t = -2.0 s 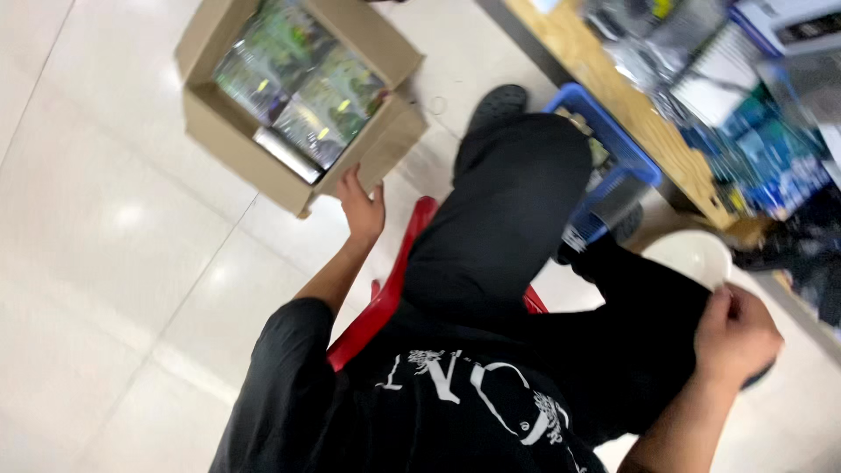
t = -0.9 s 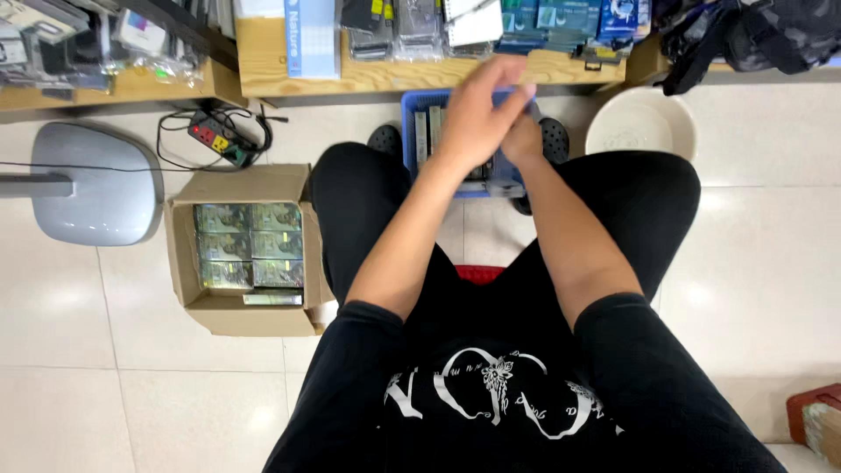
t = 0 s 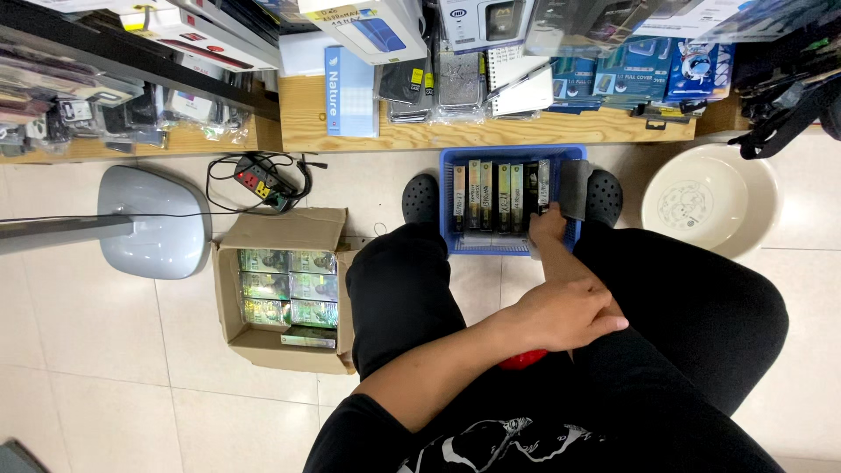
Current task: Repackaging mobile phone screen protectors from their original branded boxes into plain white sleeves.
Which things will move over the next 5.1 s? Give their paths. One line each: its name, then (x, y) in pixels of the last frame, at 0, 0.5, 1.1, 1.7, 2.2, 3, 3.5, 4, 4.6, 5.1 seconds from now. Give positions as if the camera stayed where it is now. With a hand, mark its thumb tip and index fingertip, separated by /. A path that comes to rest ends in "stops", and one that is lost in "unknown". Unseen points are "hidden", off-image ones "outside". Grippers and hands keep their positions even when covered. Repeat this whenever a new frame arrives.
black gorilla-print screen protector box: (544, 187) (541, 178) (504, 125) (484, 184) (437, 148) (506, 124) (469, 133) (472, 132) (457, 137) (433, 139)
left hand: (624, 319)/(598, 314) (606, 303)/(592, 286) (506, 199)/(464, 142) (504, 256)/(493, 174) (363, 175)/(430, 130) (440, 175)/(417, 139) (443, 167)/(448, 154) (463, 174)/(453, 152) (425, 162)/(445, 149) (400, 166)/(421, 143)
right hand: (535, 214)/(553, 203) (546, 190)/(553, 201) (530, 231)/(546, 203) (551, 238)/(569, 184) (530, 256)/(538, 195) (555, 219)/(576, 188) (543, 239)/(554, 174) (551, 229)/(553, 173) (541, 233)/(554, 170) (523, 226)/(523, 207)

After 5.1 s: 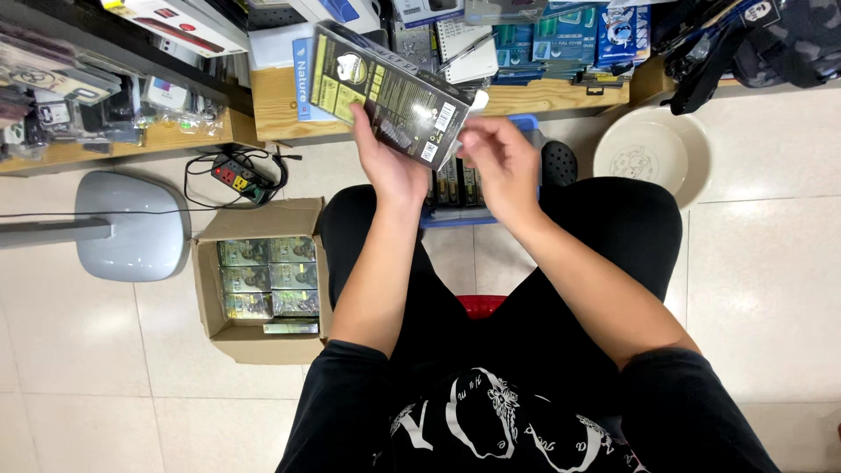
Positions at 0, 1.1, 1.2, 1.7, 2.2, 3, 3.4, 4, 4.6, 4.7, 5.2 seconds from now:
black gorilla-print screen protector box: (392, 96) (317, 94) (331, 93) (439, 116) (426, 163) (437, 201) stops
stack of white sleeves: hidden (514, 77) (526, 71) (582, 67) (583, 73) (456, 104) (453, 108) (467, 105) (464, 109) (467, 103) (467, 103)
left hand: (357, 100)/(378, 89) (281, 109)/(303, 78) (306, 97)/(337, 61) (425, 119)/(404, 94) (447, 182)/(429, 156) (485, 131)/(477, 90) (460, 120)/(444, 96) (454, 121)/(436, 100) (461, 121)/(451, 98) (445, 121)/(437, 99) (445, 116)/(437, 98)
right hand: (467, 140)/(466, 126) (551, 91)/(539, 82) (567, 84)/(547, 72) (623, 67)/(596, 55) (629, 64)/(601, 62) (510, 104)/(483, 111) (476, 138)/(489, 151) (488, 134)/(490, 127) (485, 137)/(487, 126) (490, 134)/(492, 121) (492, 130)/(492, 118)

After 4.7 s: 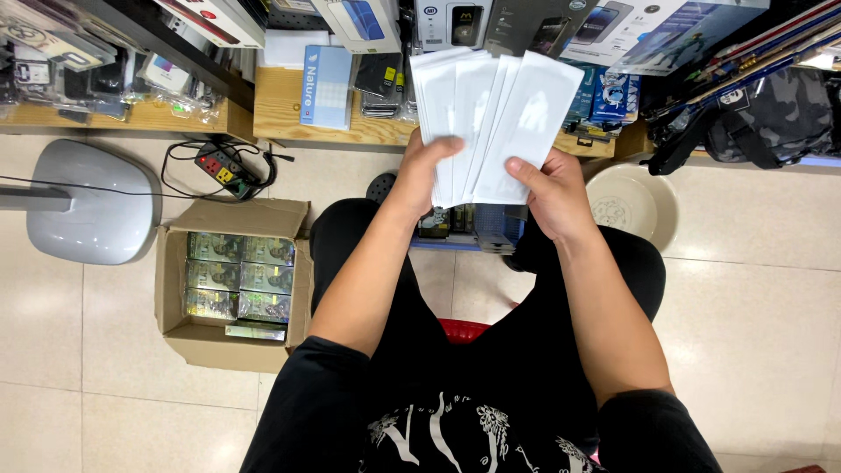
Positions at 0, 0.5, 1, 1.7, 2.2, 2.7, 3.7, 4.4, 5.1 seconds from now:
stack of white sleeves: (489, 127) (489, 127) (492, 118) (492, 116) (505, 101) (482, 118) (349, 316) (490, 193) (478, 206)
left hand: (468, 140)/(459, 119) (470, 136)/(461, 118) (458, 125)/(443, 117) (451, 119)/(448, 108) (438, 109)/(447, 102) (497, 139)/(452, 97) (417, 318)/(346, 287) (525, 235)/(525, 205) (559, 284)/(557, 271)
right hand: (506, 160)/(508, 149) (508, 157)/(508, 146) (515, 147)/(515, 136) (519, 145)/(522, 125) (539, 132)/(540, 113) (491, 155)/(498, 132) (398, 325)/(369, 285) (483, 195)/(492, 194) (481, 215)/(492, 212)

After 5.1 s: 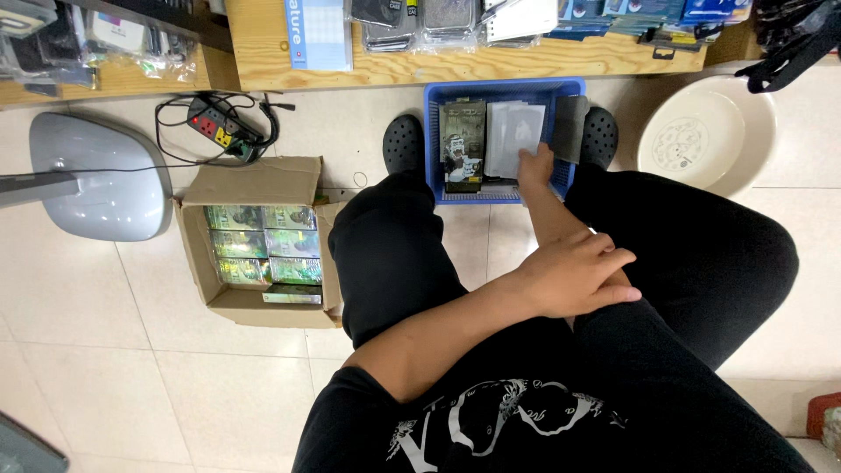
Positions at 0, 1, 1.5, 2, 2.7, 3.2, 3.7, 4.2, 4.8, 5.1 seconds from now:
stack of white sleeves: (514, 139) (524, 201) (524, 201) (524, 201) (524, 201) (524, 201) (524, 201) (524, 201) hidden hidden
single white sleeve: hidden (537, 74) (503, 85) (482, 99) (505, 102) (556, 214) (590, 248) (589, 250) (542, 200) (531, 186)
black glass screen protector: hidden hidden hidden hidden (502, 71) (573, 173) (621, 204) (778, 112) (552, 187) (539, 175)
left hand: (634, 293)/(627, 263) (563, 52)/(605, 23) (501, 42)/(537, 30) (400, 55)/(552, 59) (435, 60)/(578, 66) (515, 133)/(618, 179) (555, 184)/(647, 228) (584, 203)/(654, 220) (511, 148)/(603, 133) (496, 138)/(589, 112)
right hand: (517, 153)/(530, 147) (509, 142)/(512, 129) (511, 164)/(513, 139) (494, 173)/(495, 170) (511, 161)/(506, 156) (670, 165)/(606, 43) (747, 200)/(641, 80) outside (680, 102)/(658, 60) (709, 57)/(692, 117)

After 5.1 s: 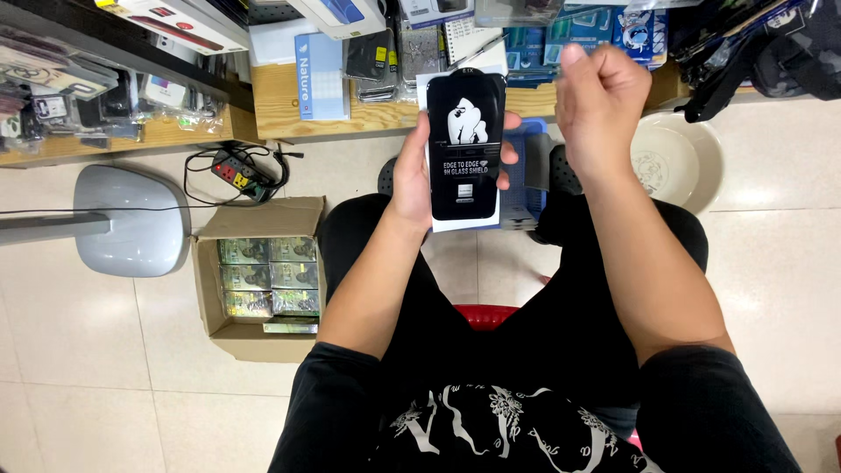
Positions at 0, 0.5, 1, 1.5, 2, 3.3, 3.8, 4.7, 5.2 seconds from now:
single white sleeve: (460, 155) (466, 156) (395, 120) (455, 149) (425, 124) (460, 147) (457, 147) (463, 154) (454, 141)
black glass screen protector: (465, 146) (473, 145) (401, 111) (462, 142) (433, 129) (463, 149) (461, 143) (467, 150) (456, 139)
left hand: (425, 115)/(498, 99) (435, 116)/(506, 112) (354, 86)/(430, 70) (425, 115)/(489, 112) (388, 103)/(446, 82) (419, 110)/(488, 108) (416, 107)/(482, 94) (431, 118)/(492, 111) (412, 97)/(484, 102)
right hand: (568, 50)/(574, 98) (506, 148)/(501, 64) (434, 230)/(411, 171) (491, 158)/(495, 69) (426, 230)/(407, 161) (493, 174)/(472, 92) (464, 210)/(430, 140) (503, 159)/(486, 71) (500, 150)/(486, 71)

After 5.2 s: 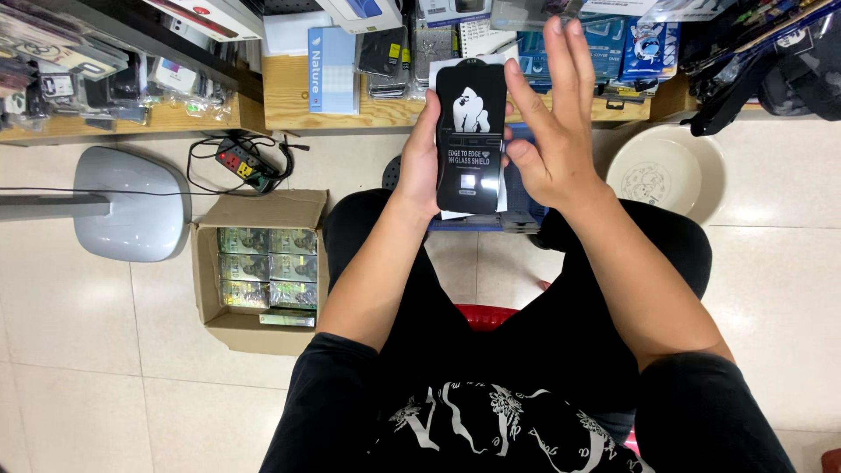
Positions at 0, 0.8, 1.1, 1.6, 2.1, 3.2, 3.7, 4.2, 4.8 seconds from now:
single white sleeve: (468, 138) (410, 93) (412, 94) (417, 98) (421, 107) (442, 121) (492, 137) (492, 131) (443, 121)
black glass screen protector: (470, 137) (410, 91) (410, 92) (427, 102) (418, 106) (451, 115) (500, 137) (518, 152) (593, 100)
left hand: (429, 92)/(500, 101) (363, 61)/(397, 26) (361, 65)/(378, 28) (379, 68)/(400, 35) (364, 71)/(389, 32) (415, 91)/(444, 52) (514, 146)/(499, 72) (520, 162)/(484, 68) (460, 105)/(430, 57)
right hand: (517, 148)/(508, 68) (486, 190)/(450, 136) (485, 196)/(453, 138) (457, 225)/(425, 170) (488, 213)/(453, 161) (487, 206)/(446, 158) (540, 149)/(498, 97) (533, 129)/(504, 81) (676, 47)/outside

